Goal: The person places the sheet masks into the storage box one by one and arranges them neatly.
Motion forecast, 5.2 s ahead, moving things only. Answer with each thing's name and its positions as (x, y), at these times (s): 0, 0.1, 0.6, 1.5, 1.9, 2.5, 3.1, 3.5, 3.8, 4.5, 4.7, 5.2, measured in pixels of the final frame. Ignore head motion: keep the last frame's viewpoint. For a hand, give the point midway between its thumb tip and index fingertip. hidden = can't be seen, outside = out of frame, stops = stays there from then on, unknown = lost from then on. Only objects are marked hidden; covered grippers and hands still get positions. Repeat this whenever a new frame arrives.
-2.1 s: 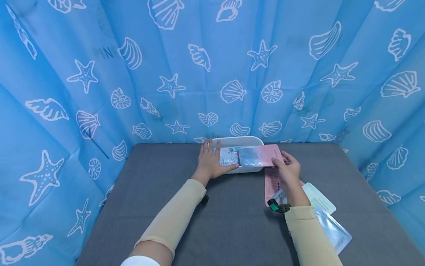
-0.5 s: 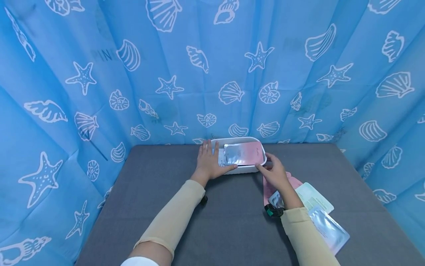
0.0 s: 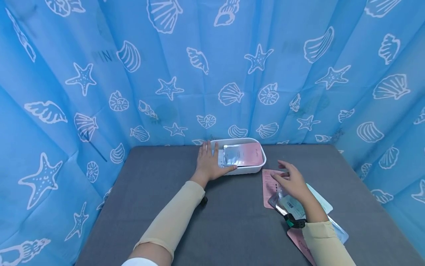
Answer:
pink and silver sheet mask packet: (302, 242) (302, 242) (302, 242) (302, 242) (319, 238) (318, 239) (315, 239) (309, 237) (303, 237) (288, 222) (287, 214) (283, 201)
right hand: (279, 168) (284, 171) (309, 188) (331, 208) (327, 216) (324, 222) (323, 224) (318, 222) (312, 219) (299, 204) (299, 198) (297, 188)

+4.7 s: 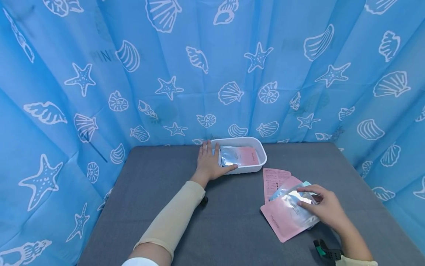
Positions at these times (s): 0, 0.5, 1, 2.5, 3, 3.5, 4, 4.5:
pink and silver sheet mask packet: (290, 214) (286, 202) (284, 184) (260, 157) (259, 152) (246, 153) (240, 156) (240, 156)
right hand: (300, 197) (298, 187) (300, 172) (279, 149) (278, 144) (267, 145) (264, 149) (271, 152)

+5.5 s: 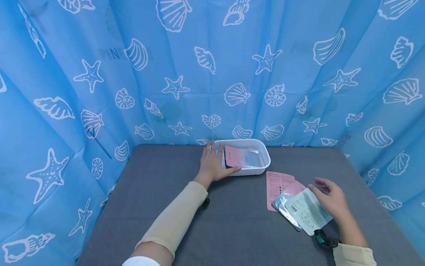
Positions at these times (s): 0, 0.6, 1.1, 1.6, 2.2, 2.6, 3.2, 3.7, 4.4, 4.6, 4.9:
pale green sheet mask packet: (309, 210) (309, 210) (312, 211) (312, 213) (312, 213) (309, 213) (307, 212) (301, 211) (291, 208) (289, 207) (289, 200)
right hand: (317, 183) (329, 195) (325, 198) (317, 202) (317, 203) (316, 204) (314, 202) (309, 201) (298, 197) (295, 194) (296, 188)

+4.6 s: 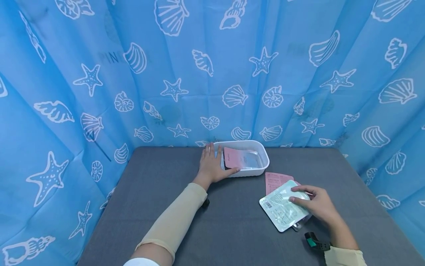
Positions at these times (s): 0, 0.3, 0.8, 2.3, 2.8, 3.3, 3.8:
pale green sheet mask packet: (286, 205) (285, 199) (282, 189) (279, 167) (275, 165) (268, 162) (255, 159)
right hand: (294, 194) (295, 188) (294, 179) (294, 162) (290, 159) (286, 156) (274, 153)

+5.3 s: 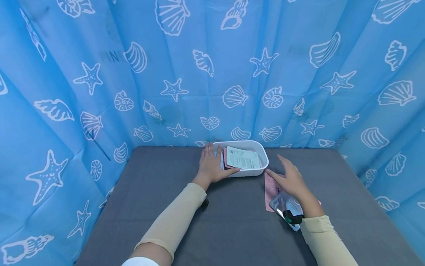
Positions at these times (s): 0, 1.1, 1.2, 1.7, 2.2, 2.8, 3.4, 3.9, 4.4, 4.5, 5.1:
pink and silver sheet mask packet: (290, 205) (294, 207) (294, 207) (294, 208) (295, 212) (295, 206) (293, 200) (289, 190) (285, 175) (285, 172) (276, 160)
right hand: (277, 162) (300, 193) (300, 194) (300, 197) (301, 198) (304, 190) (303, 182) (302, 174) (303, 163) (304, 160) (297, 153)

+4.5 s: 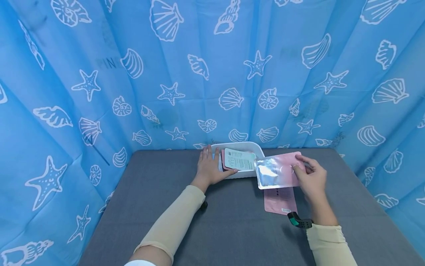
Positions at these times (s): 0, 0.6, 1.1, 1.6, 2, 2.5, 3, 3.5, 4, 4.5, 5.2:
pink and silver sheet mask packet: (280, 171) (271, 159) (270, 157) (257, 157) (251, 157) (244, 157) (239, 159) stops
pink sheet mask packet with printed text: (280, 197) (280, 197) (280, 197) (280, 197) (280, 197) (280, 197) (280, 197) (280, 197) (269, 192) (272, 195) (270, 201)
right hand: (300, 160) (293, 152) (292, 150) (281, 152) (273, 156) (264, 158) (264, 161) (272, 168) (276, 179) (280, 184) (281, 186)

